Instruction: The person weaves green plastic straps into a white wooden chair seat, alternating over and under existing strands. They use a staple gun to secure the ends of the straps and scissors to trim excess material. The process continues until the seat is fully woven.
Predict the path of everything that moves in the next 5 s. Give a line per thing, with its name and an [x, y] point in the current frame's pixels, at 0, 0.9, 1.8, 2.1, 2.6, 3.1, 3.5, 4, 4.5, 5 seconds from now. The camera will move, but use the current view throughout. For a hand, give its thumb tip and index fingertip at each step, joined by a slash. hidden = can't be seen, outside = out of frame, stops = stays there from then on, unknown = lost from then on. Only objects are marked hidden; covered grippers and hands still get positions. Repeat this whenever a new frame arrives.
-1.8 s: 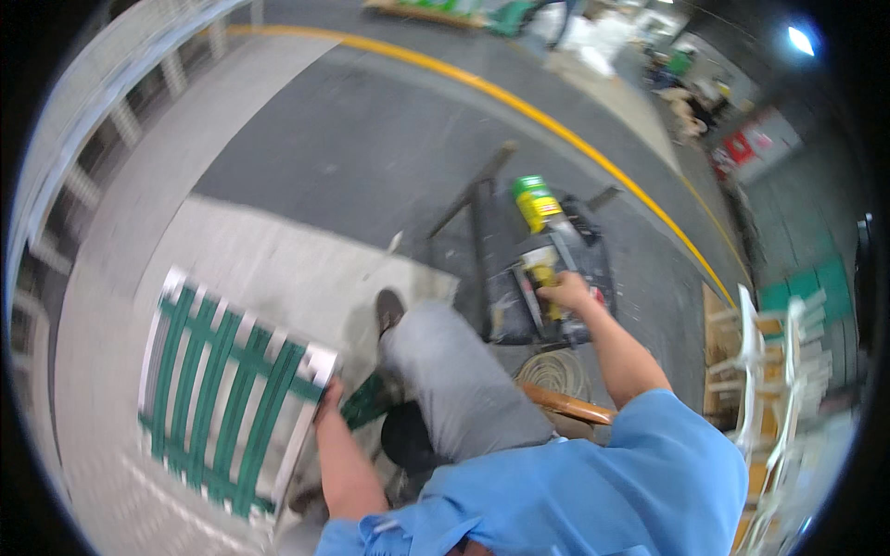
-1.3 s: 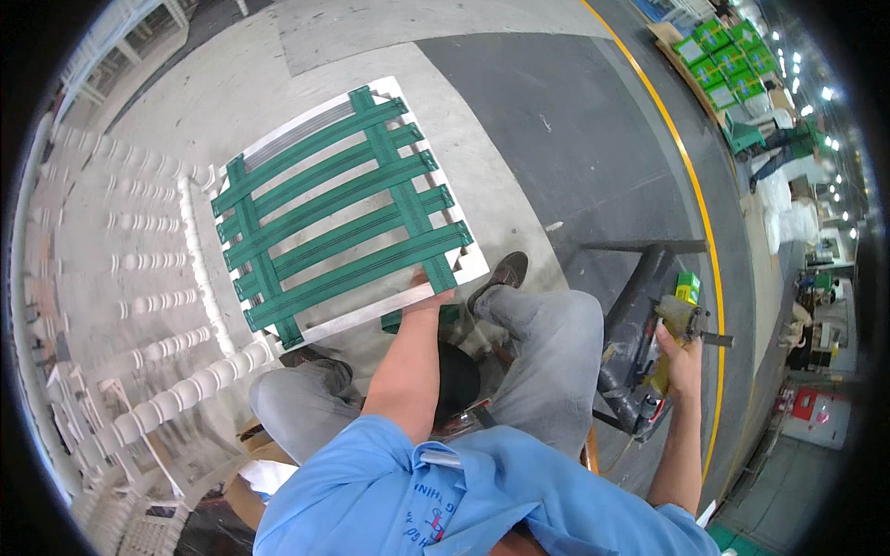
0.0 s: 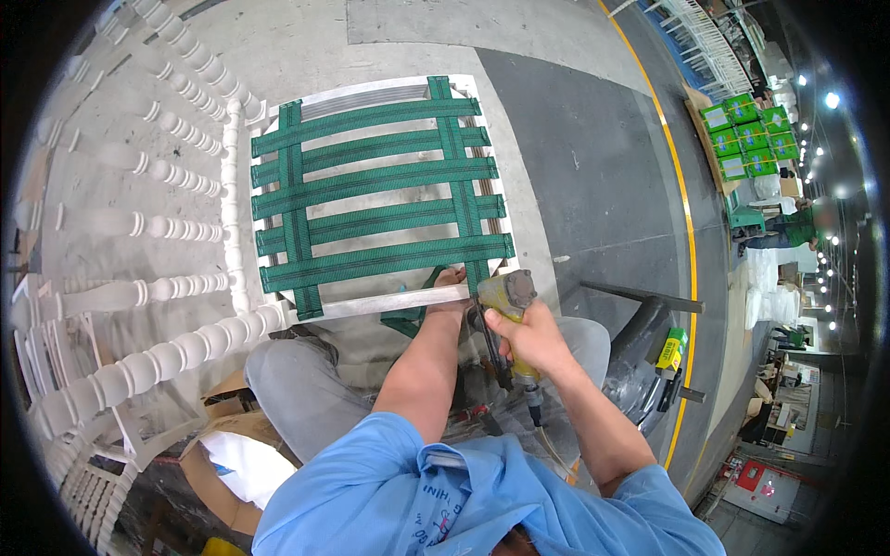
yellow pneumatic staple gun: [512, 314] [548, 328] [512, 308] [554, 324] [628, 398] stops
red and white scissors: [630, 429] [630, 429] [630, 429] [630, 429] [630, 429] [633, 425] [653, 428] [551, 309] [522, 296] [655, 432]
long green webbing strap: [416, 314] [452, 317] [448, 293] [446, 295] [451, 297] [459, 294] [443, 302] [461, 297] [461, 290] [407, 302]
left hand: [458, 263]/[468, 259] [474, 271]/[481, 279] [466, 236]/[480, 249] [465, 244]/[474, 255] [465, 303]/[452, 272] [475, 290]/[455, 267] [461, 271]/[461, 279] [481, 255]/[478, 266] [466, 264]/[468, 273] [413, 300]/[400, 293]
right hand: [488, 314]/[492, 314] [530, 319]/[527, 320] [487, 299]/[492, 303] [533, 315]/[527, 315] [638, 380]/[625, 381] [617, 430]/[633, 428] [635, 428]/[649, 421] [541, 326]/[547, 295] [519, 302]/[513, 282] [641, 424]/[656, 429]

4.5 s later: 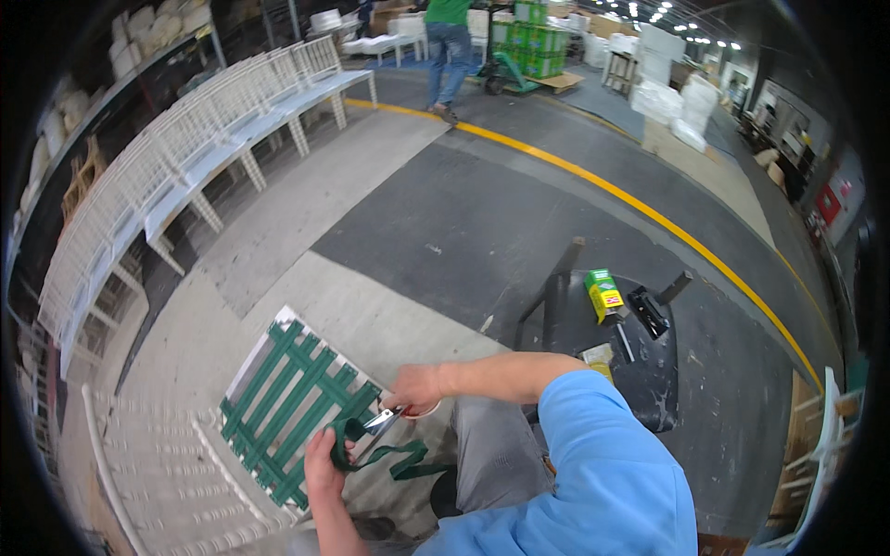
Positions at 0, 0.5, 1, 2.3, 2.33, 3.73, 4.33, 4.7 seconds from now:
red and white scissors: [391, 414] [652, 373] [649, 388] [631, 421] [631, 421] hidden hidden hidden
long green webbing strap: [342, 445] [350, 468] [366, 471] [389, 511] [390, 511] [344, 447] [322, 429] [310, 417]
left hand: [328, 430]/[339, 432] [350, 465]/[344, 465] [367, 464]/[360, 468] [357, 497]/[365, 489] [360, 495]/[368, 487] [326, 442]/[326, 432] [311, 435]/[311, 424] [289, 407]/[290, 399]
right hand: [407, 414]/[390, 407] [638, 378]/[660, 363] [639, 403]/[651, 388] [412, 536]/[416, 534] [413, 536]/[416, 533] [312, 411]/[312, 406] [300, 407]/[300, 402] [272, 381]/[271, 377]

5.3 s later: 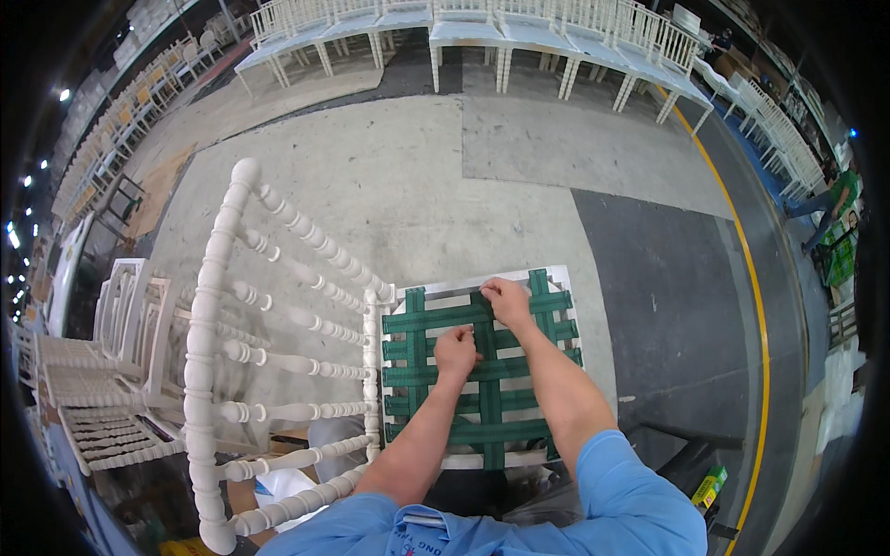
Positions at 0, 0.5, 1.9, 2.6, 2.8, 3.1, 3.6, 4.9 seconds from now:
yellow pneumatic staple gun: hidden hidden hidden [649, 533] [660, 535] [681, 506] [506, 296] [477, 293]
long green webbing strap: [485, 341] [484, 341] [481, 355] [484, 363] [484, 365] [486, 365] [488, 365] [489, 375]
left hand: [471, 328]/[473, 321] [469, 296]/[473, 303] [479, 309]/[466, 283] unknown
right hand: [483, 290]/[482, 289] [483, 299]/[484, 290] [577, 291]/[579, 280] [649, 526]/[652, 531] [650, 536]/[660, 527] [669, 492]/[681, 476] [499, 281]/[505, 288] [469, 278]/[477, 285]

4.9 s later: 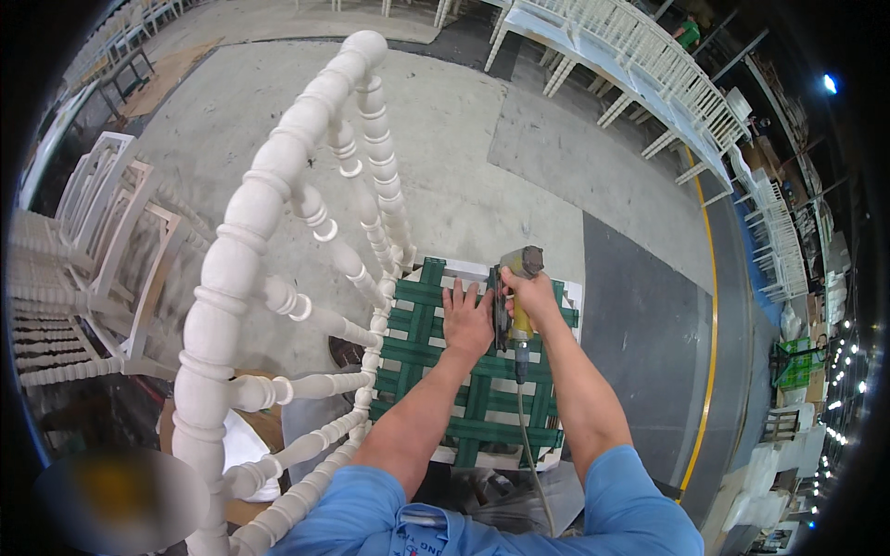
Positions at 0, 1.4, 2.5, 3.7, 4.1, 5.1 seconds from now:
yellow pneumatic staple gun: [517, 288] [636, 492] outside stops
long green webbing strap: [483, 368] [445, 438] [455, 433] [434, 445] [433, 453] [442, 416]
left hand: [489, 306]/[490, 287] [454, 427]/[446, 430] [457, 433]/[457, 438] [436, 413]/[450, 416] [433, 413]/[446, 415] [460, 416]/[457, 415]
right hand: [502, 267]/[504, 277] [640, 470]/[633, 469] [489, 463]/[490, 453] [428, 420]/[445, 416] [430, 408]/[453, 399] outside/[597, 552]

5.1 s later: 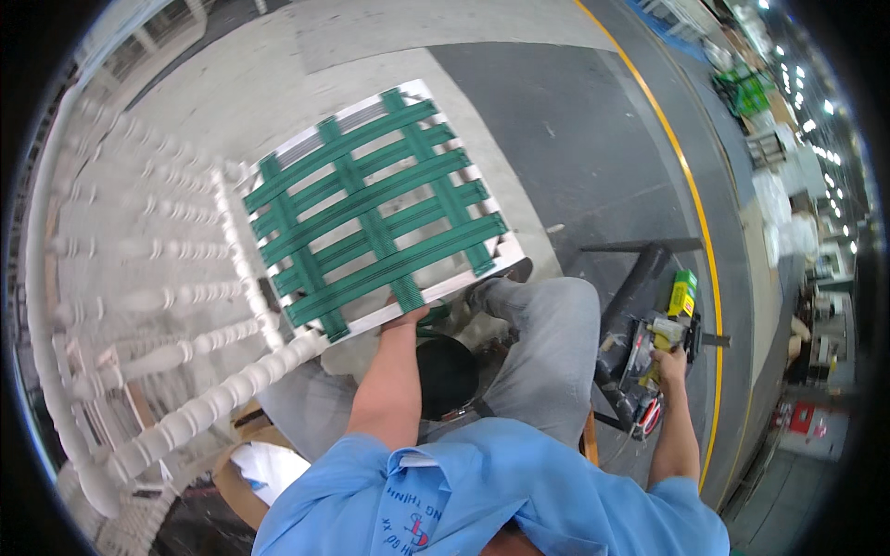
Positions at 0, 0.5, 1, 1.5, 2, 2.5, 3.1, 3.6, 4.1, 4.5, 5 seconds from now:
yellow pneumatic staple gun: [659, 347] [494, 323] [452, 315] [438, 322] [514, 319] [461, 325] [444, 315] [486, 328] [658, 364] stops
red and white scissors: [649, 414] [649, 414] [649, 414] [649, 414] [649, 414] [649, 414] [649, 414] [649, 414] [649, 414] [645, 401] [641, 371]
long green webbing strap: [410, 299] [426, 291] [429, 289] [430, 281] [429, 305] [387, 313] [394, 301] [391, 305] [412, 325] [400, 373] [394, 338]
left hand: [425, 286]/[424, 288] [433, 291]/[425, 279] [437, 287]/[426, 272] [439, 284]/[425, 274] [430, 328]/[434, 321] [392, 264]/[404, 266] [392, 255]/[405, 258] [391, 259]/[405, 262] [409, 305]/[412, 297] [411, 352]/[416, 350] [399, 300]/[412, 307]
right hand: [655, 350]/[663, 335] [479, 313]/[479, 310] [429, 314]/[442, 315] [416, 325]/[431, 324] [491, 298]/[492, 300] [439, 316]/[449, 321] [424, 311]/[436, 312] [468, 313]/[473, 309] [660, 336]/[647, 342] [652, 400]/[663, 394] [620, 371]/[637, 345]

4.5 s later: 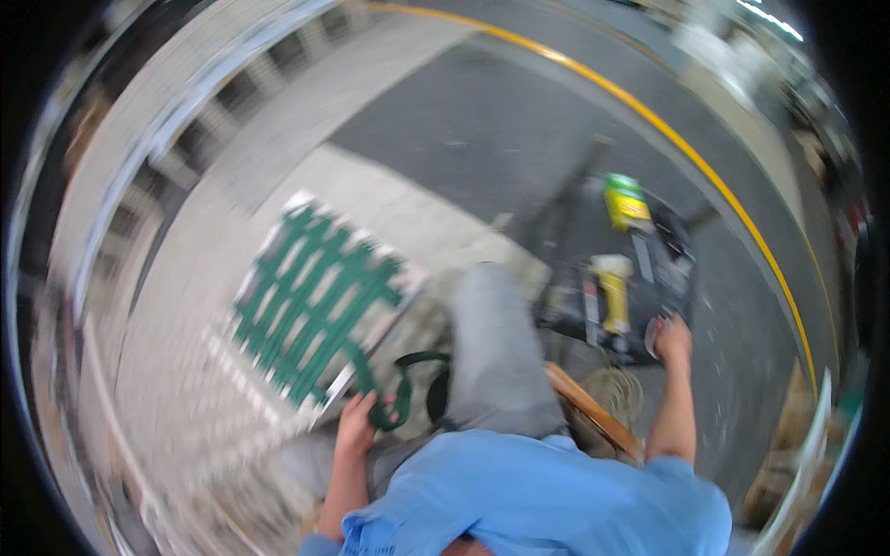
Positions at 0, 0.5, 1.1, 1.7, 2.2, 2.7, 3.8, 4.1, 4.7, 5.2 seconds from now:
red and white scissors: [658, 328] [553, 311] [375, 346] [665, 289] [642, 294] [602, 288] hidden hidden hidden hidden
long green webbing strap: [378, 406] [349, 379] [351, 378] [369, 354] [367, 372] [362, 357] [302, 315] [295, 312] [295, 319] [281, 306]
left hand: [378, 386]/[387, 384] [337, 350]/[353, 352] [338, 351]/[354, 354] [363, 354]/[373, 360] [349, 361]/[356, 352] [333, 346]/[338, 340] [282, 324]/[287, 313] [276, 321]/[278, 309] [277, 307]/[281, 314] [260, 300]/[262, 300]
right hand: [673, 322]/[685, 308] [569, 318]/[574, 281] [414, 338]/[397, 329] [660, 291]/[678, 274] [653, 260]/[669, 241] [368, 291]/[366, 283] [301, 304]/[299, 299] [291, 298]/[292, 295] [274, 293]/[277, 293] [272, 287]/[270, 285]

